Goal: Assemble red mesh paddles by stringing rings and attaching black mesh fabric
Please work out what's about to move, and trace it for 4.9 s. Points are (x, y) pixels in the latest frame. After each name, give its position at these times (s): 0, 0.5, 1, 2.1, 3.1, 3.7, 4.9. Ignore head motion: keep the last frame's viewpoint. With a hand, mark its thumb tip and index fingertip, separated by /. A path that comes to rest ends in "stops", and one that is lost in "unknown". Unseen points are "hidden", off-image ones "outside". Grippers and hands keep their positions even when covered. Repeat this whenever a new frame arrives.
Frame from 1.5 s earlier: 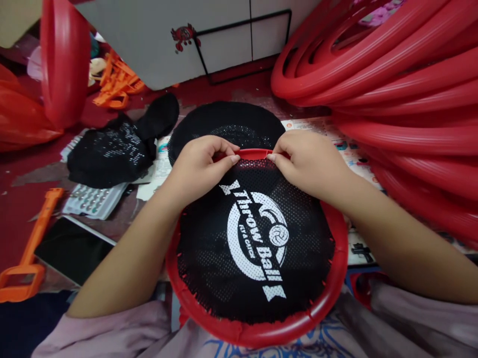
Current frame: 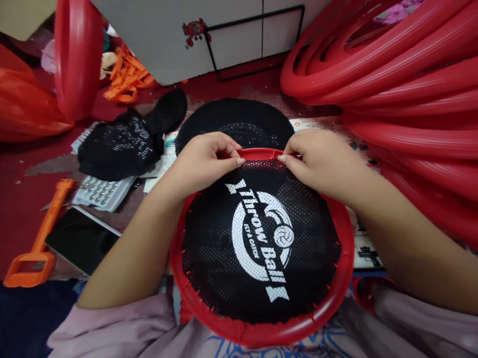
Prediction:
red ring with black Throw Ball mesh: (261, 246) (262, 248) (261, 246) (260, 240) (207, 228) (206, 225) (202, 219)
plain red plastic ring: (354, 43) (354, 43) (354, 43) (383, 4) (249, 111) (245, 112) (245, 112)
left hand: (241, 161)/(236, 166) (243, 161)/(238, 167) (243, 163)/(241, 167) (206, 318)/(216, 302) (203, 283)/(194, 249) (265, 252)/(253, 238) (263, 260)/(266, 272)
right hand: (285, 156)/(285, 161) (272, 159)/(268, 165) (269, 158)/(272, 170) (288, 104)/(320, 85) (241, 164)/(241, 137) (280, 206)/(267, 211) (291, 220)/(283, 225)

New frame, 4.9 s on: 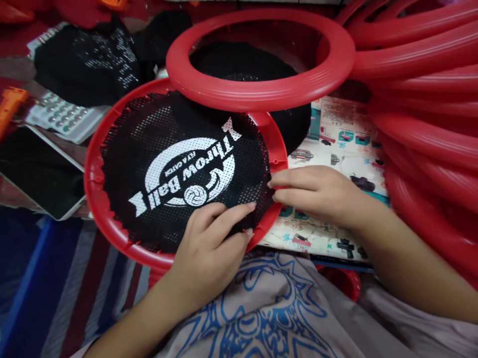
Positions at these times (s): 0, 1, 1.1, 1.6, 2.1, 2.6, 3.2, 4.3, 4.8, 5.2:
left hand: (244, 230)/(244, 242) (245, 236)/(248, 245) (245, 237)/(248, 246) (204, 295)/(206, 303) (202, 283)/(204, 285) (240, 273)/(254, 275) (242, 262)/(255, 280) (242, 263)/(250, 291) (238, 260)/(247, 286) (239, 257)/(249, 282)
right hand: (284, 196)/(274, 200) (268, 224)/(271, 225) (269, 220)/(269, 221) (268, 218)/(267, 214) (255, 238)/(251, 236) (259, 247)/(258, 247) (263, 249)/(261, 252) (262, 247)/(265, 253) (257, 255)/(257, 253) (258, 253)/(256, 251)

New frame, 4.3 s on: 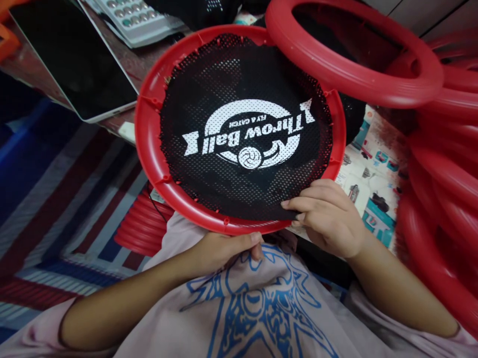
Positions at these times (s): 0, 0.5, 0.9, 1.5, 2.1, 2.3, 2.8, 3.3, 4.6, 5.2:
red ring with black Throw Ball mesh: (241, 129) (243, 124) (243, 122) (241, 120) (239, 121) (240, 121) (243, 121) (236, 120) (236, 119) (229, 122)
left hand: (259, 233)/(259, 260) (260, 228)/(258, 254) (261, 225)/(261, 251) (261, 226)/(260, 251) (261, 225)/(261, 250) (261, 224)/(261, 248) (263, 226)/(262, 245) unknown
right hand: (298, 220)/(296, 227) (293, 226)/(287, 225) (292, 225)/(285, 224) (291, 216)/(286, 219) (295, 212)/(290, 215) (293, 213)/(288, 215) (288, 211)/(290, 210) (252, 218)/(245, 212) unknown

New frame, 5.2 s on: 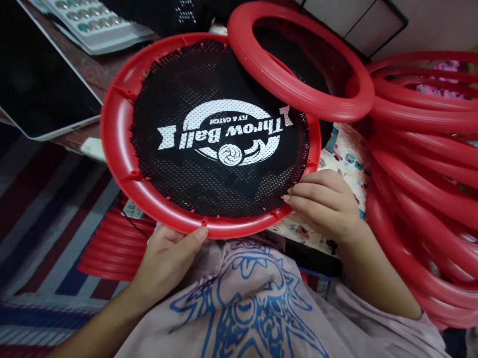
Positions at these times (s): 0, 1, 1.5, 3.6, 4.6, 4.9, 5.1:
red ring with black Throw Ball mesh: (211, 134) (163, 94) hidden outside outside hidden hidden
plain red plastic ring: (300, 62) (304, 50) hidden hidden hidden hidden hidden
left hand: (207, 227)/(207, 225) (133, 189)/(122, 150) unknown
right hand: (289, 206)/(285, 203) (276, 106)/(285, 88) unknown

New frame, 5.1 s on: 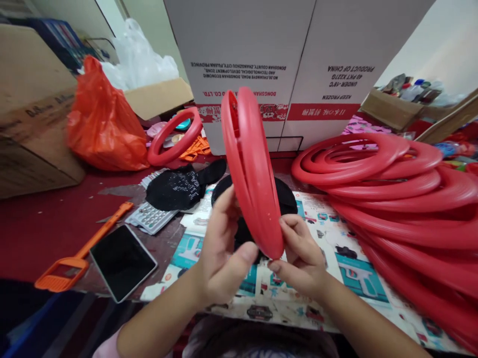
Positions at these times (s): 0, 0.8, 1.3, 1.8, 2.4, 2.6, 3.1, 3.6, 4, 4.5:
red ring with black Throw Ball mesh: (240, 169) (292, 142) (314, 163) (324, 176) (327, 170) (323, 171) (317, 166) (318, 170) (313, 169) (310, 173)
plain red plastic ring: (261, 171) (328, 144) (347, 157) (346, 170) (350, 171) (350, 174) (344, 169) (350, 174) (347, 173) (346, 177)
left hand: (249, 239)/(239, 186) (315, 273)/(307, 228) (331, 266)/(316, 219) (349, 270)/(330, 217) (347, 280)/(330, 216) (341, 287)/(330, 225) (333, 282)/(326, 225) (352, 293)/(338, 226) (341, 292)/(331, 227) (346, 294)/(329, 224)
right hand: (268, 264)/(283, 221) (313, 279)/(344, 215) (339, 296)/(354, 221) (361, 291)/(347, 224) (354, 285)/(346, 225) (351, 291)/(349, 228) (349, 290)/(354, 228) (343, 288)/(339, 230) (340, 291)/(343, 231) (340, 297)/(345, 235)

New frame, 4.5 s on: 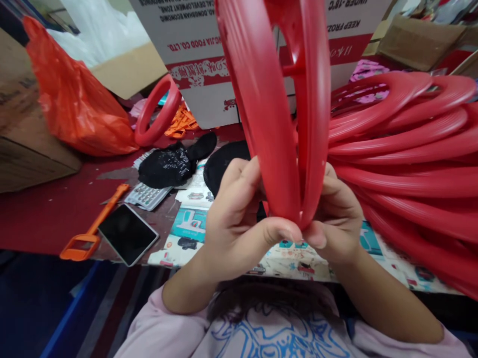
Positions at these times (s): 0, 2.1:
red ring with black Throw Ball mesh: (259, 104) outside
plain red plastic ring: (311, 104) outside
left hand: (303, 242)/(293, 172) outside
right hand: (303, 246)/(310, 181) outside

